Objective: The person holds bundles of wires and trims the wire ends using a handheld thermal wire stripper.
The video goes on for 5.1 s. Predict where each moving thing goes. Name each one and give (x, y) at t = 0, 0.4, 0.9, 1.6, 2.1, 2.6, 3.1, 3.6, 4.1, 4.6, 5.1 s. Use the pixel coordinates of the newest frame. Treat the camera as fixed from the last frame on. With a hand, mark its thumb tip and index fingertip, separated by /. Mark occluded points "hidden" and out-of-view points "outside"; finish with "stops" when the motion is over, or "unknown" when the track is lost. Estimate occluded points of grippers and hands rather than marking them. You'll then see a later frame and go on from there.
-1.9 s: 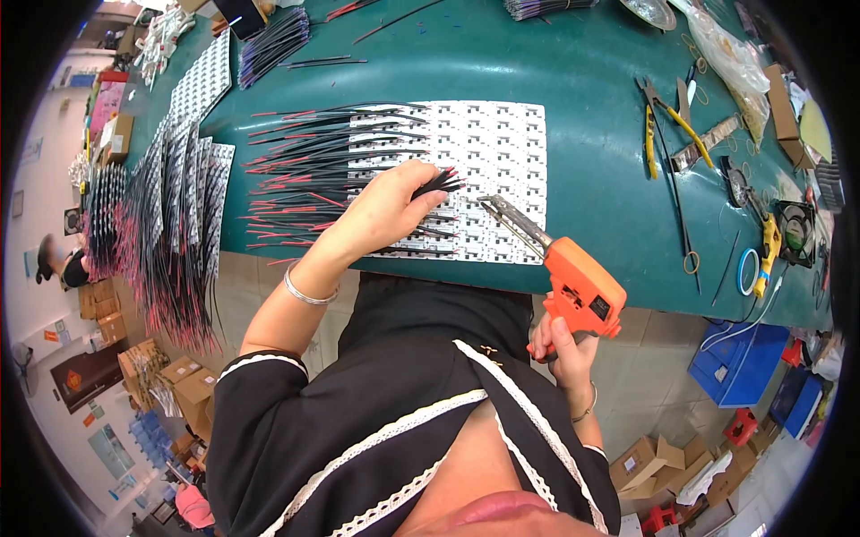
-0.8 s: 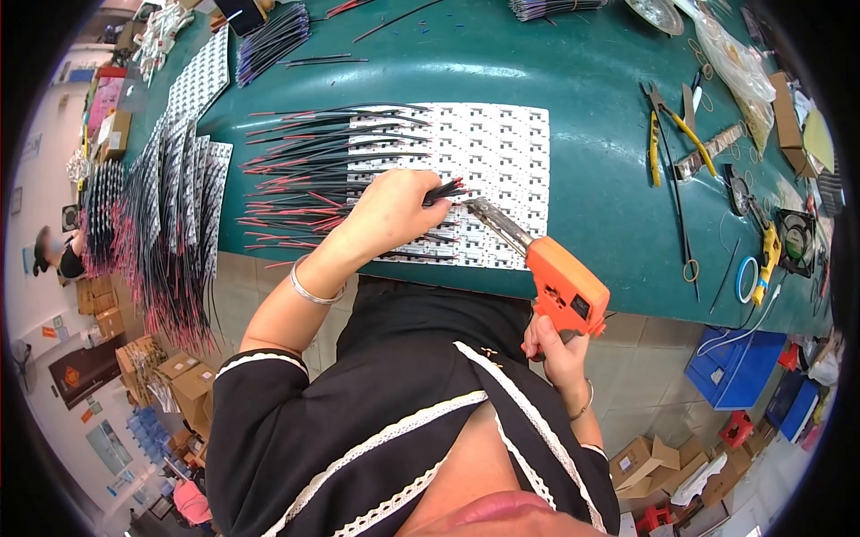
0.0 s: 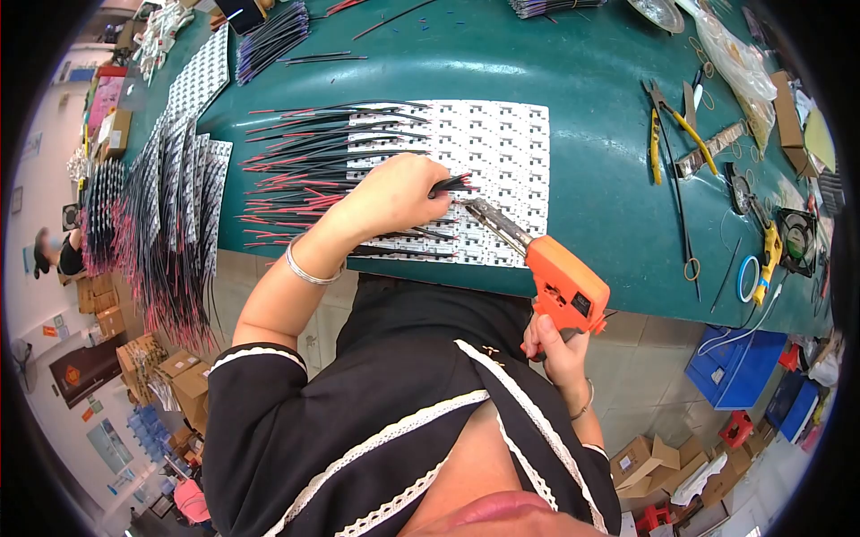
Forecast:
orange soldering gun: (560, 278) (571, 276) (589, 261) (573, 259) (562, 258) (569, 258) (569, 259) (583, 247) (582, 240) (571, 240) (565, 237)
small bunch of black and red wires: (446, 185) (450, 186) (434, 166) (431, 173) (436, 174) (439, 172) (442, 169) (426, 152) (424, 147) (433, 152) (438, 153)
left hand: (446, 199)/(433, 193) (446, 198)/(433, 191) (442, 176)/(431, 166) (441, 181)/(432, 171) (442, 182)/(433, 174) (444, 180)/(434, 173) (447, 182)/(436, 172) (436, 164)/(430, 152) (434, 153)/(427, 149) (444, 160)/(431, 159) (444, 161)/(432, 159)
right hand: (540, 319)/(535, 304) (548, 316)/(542, 309) (568, 300)/(560, 281) (551, 300)/(546, 281) (539, 299)/(538, 280) (548, 300)/(544, 286) (550, 300)/(543, 292) (562, 285)/(552, 274) (558, 280)/(552, 261) (550, 279)/(546, 286) (546, 273)/(540, 273)

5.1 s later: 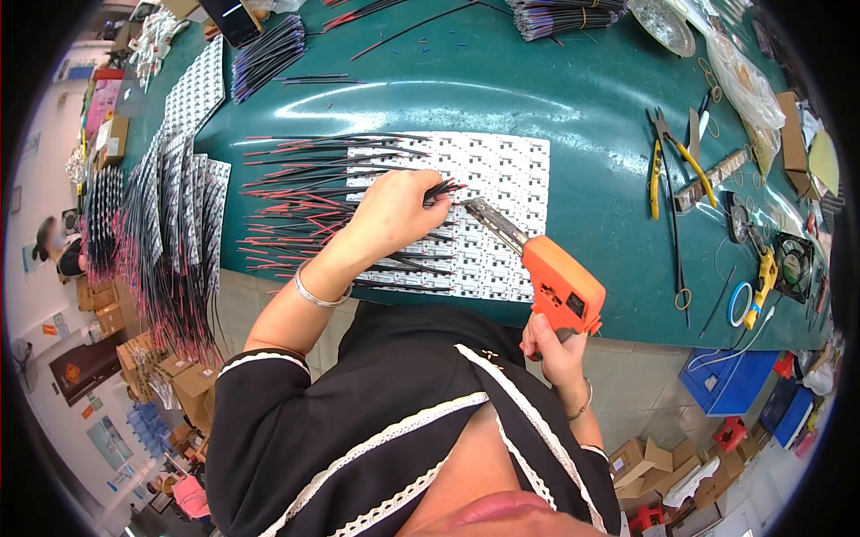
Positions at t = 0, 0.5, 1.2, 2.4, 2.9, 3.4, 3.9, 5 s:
orange soldering gun: (558, 279) (565, 280) (580, 277) (597, 262) (575, 267) (558, 260) (566, 263) (588, 248)
small bunch of black and red wires: (437, 191) (442, 188) (447, 187) (419, 167) (428, 174) (435, 176) (439, 175) (428, 169)
left hand: (442, 200)/(431, 196) (445, 199)/(436, 194) (448, 198)/(441, 192) (431, 181)/(420, 166) (440, 182)/(429, 174) (444, 183)/(436, 175) (445, 183)/(438, 173) (442, 182)/(439, 168)
right hand: (537, 314)/(532, 312) (541, 320)/(536, 309) (556, 317)/(549, 295) (582, 313)/(566, 264) (547, 309)/(541, 285) (537, 302)/(530, 302) (544, 303)/(536, 309) (564, 291)/(555, 262)

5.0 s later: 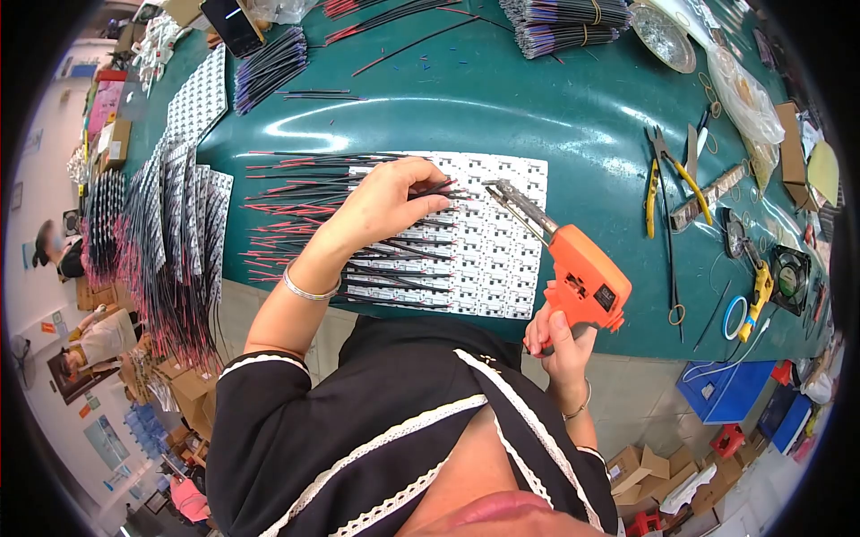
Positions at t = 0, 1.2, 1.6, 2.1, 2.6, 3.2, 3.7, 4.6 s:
orange soldering gun: (582, 270) (558, 258) (558, 259) (558, 262) (577, 259) (572, 247) (566, 241) (563, 242)
small bunch of black and red wires: (427, 191) (436, 189) (441, 188) (445, 187) (438, 189) (426, 162) (434, 163) (437, 164)
left hand: (442, 204)/(439, 189) (441, 194)/(439, 185) (442, 195)/(438, 186) (442, 191)/(441, 185) (440, 195)/(439, 185) (442, 168)/(437, 156) (445, 170)/(435, 164) (446, 169)/(434, 165)
right hand: (557, 312)/(550, 283) (539, 298)/(536, 314) (539, 300)/(537, 318) (536, 304)/(532, 301) (552, 302)/(546, 277) (547, 293)/(540, 269) (543, 287)/(539, 273) (540, 285)/(535, 273)

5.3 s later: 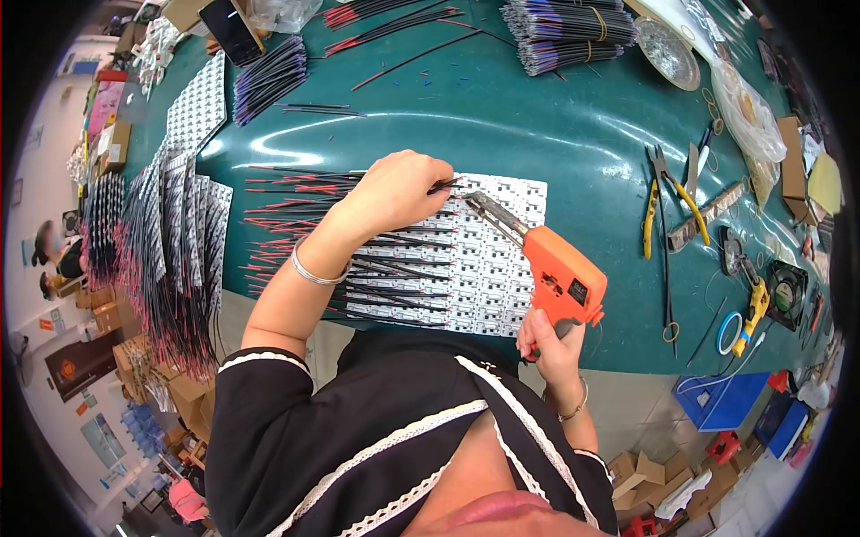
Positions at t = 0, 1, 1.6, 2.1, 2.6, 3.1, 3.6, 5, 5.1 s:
orange soldering gun: (559, 268) (571, 250) (564, 247) (559, 245) (566, 246) (560, 247) (607, 271) (592, 334) (588, 341)
small bunch of black and red wires: (441, 185) (430, 165) (429, 169) (436, 168) (437, 168) (441, 169) (445, 170) (405, 232) (412, 249)
white circuit board panel with wires: (446, 251) (446, 251) (446, 251) (446, 251) (446, 251) (446, 251) (446, 251) (425, 205) (425, 205)
left hand: (444, 190)/(435, 187) (445, 172)/(444, 164) (444, 173)/(438, 165) (445, 174)/(439, 169) (447, 174)/(441, 167) (448, 174)/(445, 169) (447, 173)/(448, 161) (400, 235)/(404, 229) (405, 254)/(410, 248)
right hand: (536, 310)/(532, 301) (549, 293)/(545, 280) (543, 289)/(541, 289) (541, 284)/(537, 301) (543, 289)/(537, 278) (541, 289)/(536, 283) (582, 309)/(572, 280) (555, 363)/(562, 323) (551, 373)/(559, 331)

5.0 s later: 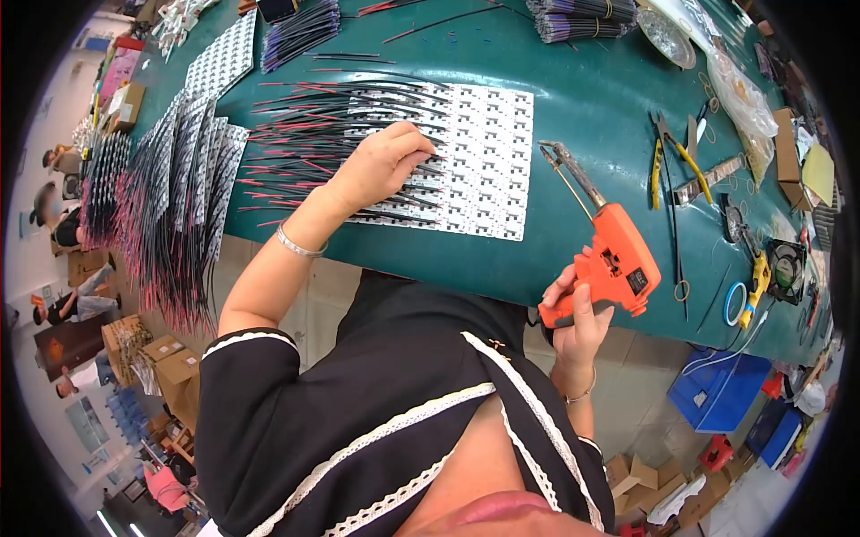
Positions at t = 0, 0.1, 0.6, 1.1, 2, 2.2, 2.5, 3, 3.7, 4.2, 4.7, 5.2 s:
orange soldering gun: (617, 255) (613, 265) (568, 304) (559, 301) (564, 301) (559, 301) (561, 302) (628, 286) (652, 259) (658, 250) (661, 239) (659, 241)
small bunch of black and red wires: (430, 156) (437, 167) (451, 222) (454, 222) (459, 221) (460, 220) (462, 223) hidden hidden hidden hidden hidden
thick bundle of black and red wires: (390, 5) (390, 5) (390, 5) (390, 5) (390, 5) (390, 5) (390, 5) (390, 5) (390, 5) (390, 5) outside outside
left hand: (424, 159)/(429, 152) (430, 172)/(436, 166) (450, 223)/(453, 220) (452, 224)/(453, 220) (455, 221)/(455, 218) (456, 220)/(455, 217) (458, 222)/(455, 219) (455, 225)/(454, 220) (439, 96)/(433, 92) (447, 15)/outside outside outside
right hand: (584, 284)/(585, 250) (580, 296)/(581, 261) (547, 341)/(541, 324) (539, 337)/(535, 324) (545, 337)/(538, 325) (542, 335)/(537, 325) (545, 337)/(539, 328) (609, 313)/(596, 286) (651, 287)/(631, 255) (656, 293)/(634, 265) (661, 292)/(635, 266) (658, 282)/(635, 254)

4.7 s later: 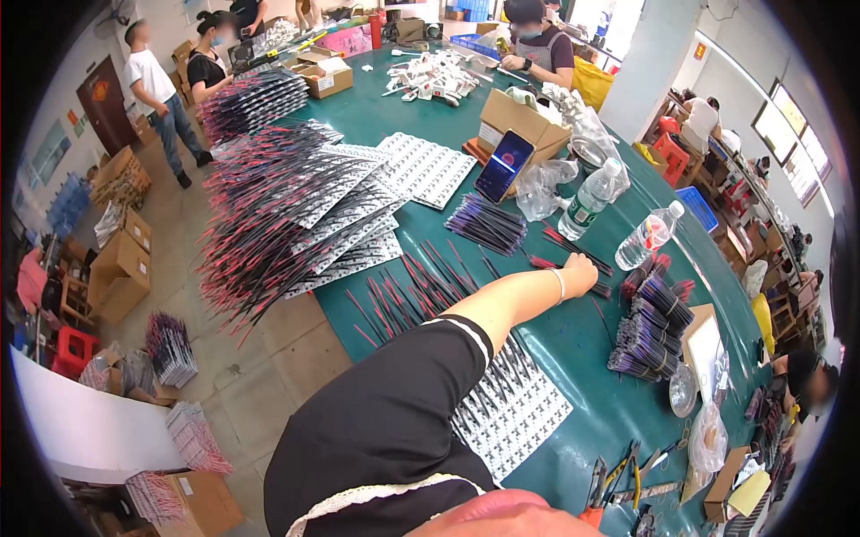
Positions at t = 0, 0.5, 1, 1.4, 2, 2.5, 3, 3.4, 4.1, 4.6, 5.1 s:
orange soldering gun: (591, 517) (589, 518) (587, 519) (585, 519) (577, 529) (572, 528) (564, 532) (575, 525) (581, 531) stops
thick bundle of black and red wires: (570, 277) (578, 266) (597, 265) (596, 273) (532, 331) (430, 348) (425, 340) (430, 340) (604, 319) (599, 321) (576, 404)
left hand: (579, 285)/(584, 276) (582, 274)/(589, 263) (613, 264)/(607, 255) (613, 270)/(605, 268) (576, 309)/(577, 320) (464, 330)/(465, 340) (458, 326)/(459, 334) (454, 320)/(459, 330) (616, 315)/(614, 313) (617, 312)/(613, 311) (576, 411)/(579, 400)
right hand: outside/(565, 526) outside/(569, 519) (578, 536)/(576, 515) (588, 535)/(590, 512) (593, 522)/(603, 498) (574, 519)/(590, 498) outside/(571, 519) outside/(570, 517) outside/(571, 522) stops

